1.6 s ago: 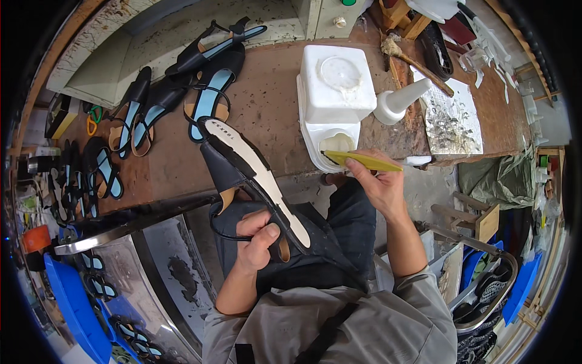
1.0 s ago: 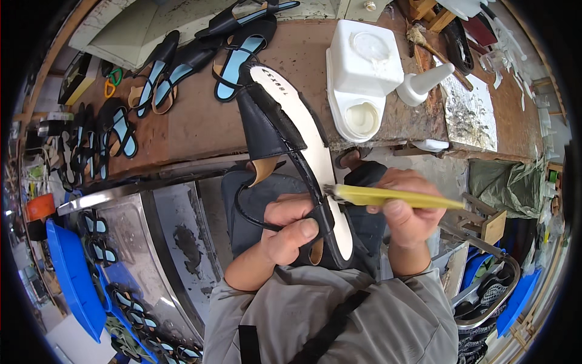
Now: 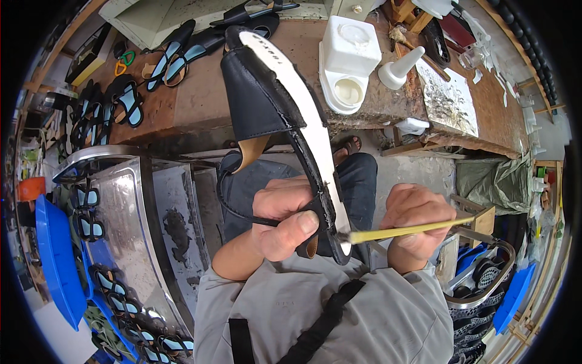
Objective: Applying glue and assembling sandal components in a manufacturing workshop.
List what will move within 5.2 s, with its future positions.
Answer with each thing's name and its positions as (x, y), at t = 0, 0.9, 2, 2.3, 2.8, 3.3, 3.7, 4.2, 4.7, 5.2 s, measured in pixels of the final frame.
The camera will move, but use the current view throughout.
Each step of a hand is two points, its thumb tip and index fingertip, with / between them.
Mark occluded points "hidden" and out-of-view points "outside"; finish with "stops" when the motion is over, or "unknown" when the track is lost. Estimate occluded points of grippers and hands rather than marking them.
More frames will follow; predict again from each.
yellow glue brush: (405, 230) (401, 209) hidden hidden hidden outside (435, 11) (444, 61) (430, 141) (371, 83)
black sandal with white underside: (293, 141) (270, 138) hidden hidden hidden hidden hidden hidden hidden hidden
black sandal with white underside: (253, 12) (253, 12) (253, 12) (253, 12) (253, 12) (253, 12) (253, 12) (252, 5) (250, 6) (301, 188)
left hand: (314, 219)/(324, 219) (269, 226)/(289, 219) unknown
right hand: (389, 241)/(395, 222) (381, 228)/(380, 213) unknown

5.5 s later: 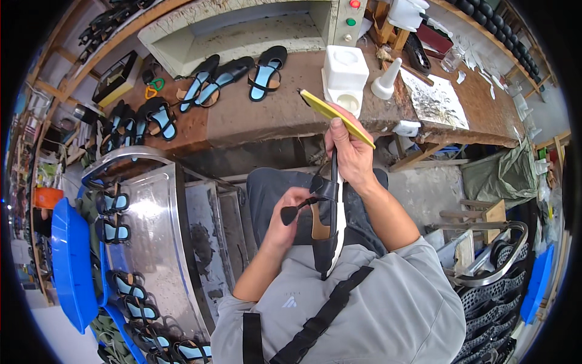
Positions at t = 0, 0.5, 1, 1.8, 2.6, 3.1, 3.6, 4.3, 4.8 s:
yellow glue brush: (336, 118) (337, 115) (335, 112) (369, 143) (391, 173) (394, 132) (368, 109) (374, 106) (368, 125)
black sandal with white underside: (329, 214) (332, 206) (341, 185) (320, 167) (336, 155) (335, 149) (300, 134) (317, 118) (324, 115)
left hand: (288, 196)/(309, 198) (278, 173)/(303, 171) (326, 178)/(349, 184) (295, 152)/(327, 149) (311, 145)/(342, 142) (315, 138)/(336, 136) (278, 122)/(295, 123) (296, 108)/(321, 112) (302, 108)/(330, 110)
right hand: (334, 122)/(325, 107) (336, 118)/(326, 103) (331, 117)/(327, 99) (363, 148)/(360, 137) (384, 180)/(382, 168) (381, 142)/(380, 132) (362, 108)/(361, 107) (372, 106)/(369, 104) (367, 131)/(364, 124)

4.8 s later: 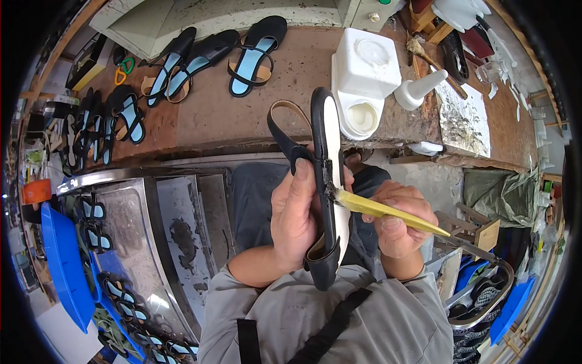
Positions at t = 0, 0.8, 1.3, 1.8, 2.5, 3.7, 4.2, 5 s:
yellow glue brush: (389, 212) (399, 270) (414, 286) (414, 287) (424, 260) (370, 218) (380, 187) (392, 140)
black sandal with white underside: (327, 187) (341, 214) (352, 226) (356, 231) (356, 235) (292, 144) (263, 156) (300, 136)
left hand: (294, 162)/(339, 160) (313, 184)/(348, 159) (336, 199)/(360, 172) (338, 207)/(363, 176) (331, 213)/(367, 190) (214, 147)/(274, 107) (284, 201)/(283, 191) (304, 183)/(308, 173)
right hand: (386, 224)/(385, 204) (385, 275)/(394, 261) (404, 295)/(409, 279) (403, 293)/(408, 280) (409, 263)/(419, 253) (364, 204)/(348, 205) (386, 166)/(369, 179) (385, 138)/(382, 138)

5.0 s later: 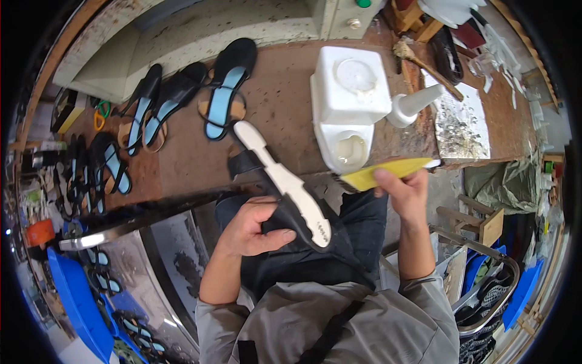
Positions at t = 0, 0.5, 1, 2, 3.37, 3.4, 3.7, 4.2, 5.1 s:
yellow glue brush: (384, 173) (384, 265) (391, 318) (403, 334) (389, 350) (392, 357) (389, 323) (371, 249) (416, 243)
black sandal with white underside: (282, 185) (294, 235) (310, 272) (326, 304) (264, 309) (262, 310) (263, 278) (268, 316) (256, 294)
left hand: (291, 236)/(295, 224) (307, 304)/(313, 295) (313, 329)/(323, 320) (320, 344)/(332, 329) (290, 348)/(290, 324) (287, 347)/(288, 323) (273, 328)/(281, 305) (206, 336)/(226, 327) (243, 306)/(239, 279)
right hand: (376, 172)/(373, 171) (369, 273)/(375, 256) (379, 323)/(386, 310) (398, 340)/(399, 331) (395, 351)/(396, 342) (391, 354)/(392, 345) (394, 333)/(388, 318) (368, 237)/(337, 222) (440, 227)/(418, 219)

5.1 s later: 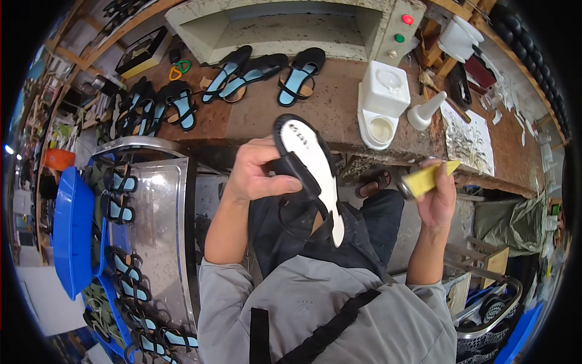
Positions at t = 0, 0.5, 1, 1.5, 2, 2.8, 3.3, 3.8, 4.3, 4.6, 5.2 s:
yellow glue brush: (427, 179) (404, 190) (403, 206) (401, 229) (417, 187) (423, 184) (407, 218) (409, 225) (412, 241) (422, 217) (420, 215)
black sandal with white underside: (311, 178) (348, 205) (351, 200) (348, 196) (351, 208) (350, 198) (358, 195) (361, 192) (361, 190) (364, 196) (362, 199)
left hand: (295, 188)/(301, 162) (332, 213)/(354, 181) (337, 208)/(360, 173) (340, 195)/(354, 171) (338, 222)/(359, 199) (333, 203)/(349, 150) (350, 185)/(353, 145) (356, 176)/(357, 143) (354, 170)/(352, 139) (358, 185)/(358, 149) (353, 187)/(358, 149)
right hand: (443, 163)/(427, 159) (389, 195)/(396, 181) (388, 210)/(397, 196) (388, 234)/(395, 220) (406, 196)/(411, 182) (425, 186)/(421, 178) (391, 223)/(403, 210) (393, 230)/(408, 216) (396, 246)/(408, 231) (412, 224)/(417, 211) (408, 221)/(416, 207)

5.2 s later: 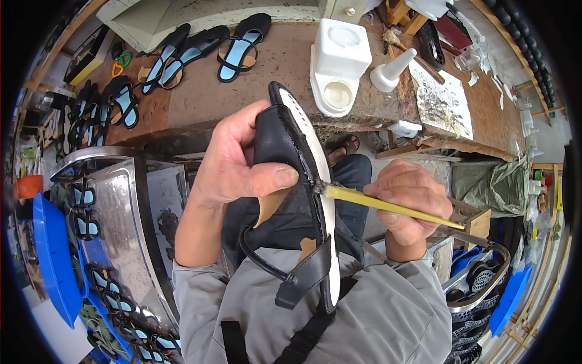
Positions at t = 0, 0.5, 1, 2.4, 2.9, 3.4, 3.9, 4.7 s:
yellow glue brush: (389, 206) (408, 114) (346, 179) (359, 106) (356, 126) (374, 182) (393, 178) (405, 167)
black sandal with white underside: (307, 191) (288, 162) (247, 86) (257, 103) (275, 98) (280, 112) (291, 121) (273, 116)
left hand: (293, 177)/(298, 124) (252, 180)/(260, 94) (184, 88)/(144, 48) (267, 136)/(268, 142) (287, 145)/(289, 152) (293, 174)/(297, 177) (306, 195)/(302, 194) (278, 183)/(286, 184)
right hand: (373, 214)/(383, 196) (409, 110)/(400, 99) (332, 168)/(327, 177) (350, 105)/(348, 103) (347, 134)/(348, 120) (358, 188)/(365, 172) (384, 185)/(386, 172) (421, 155)/(409, 156)

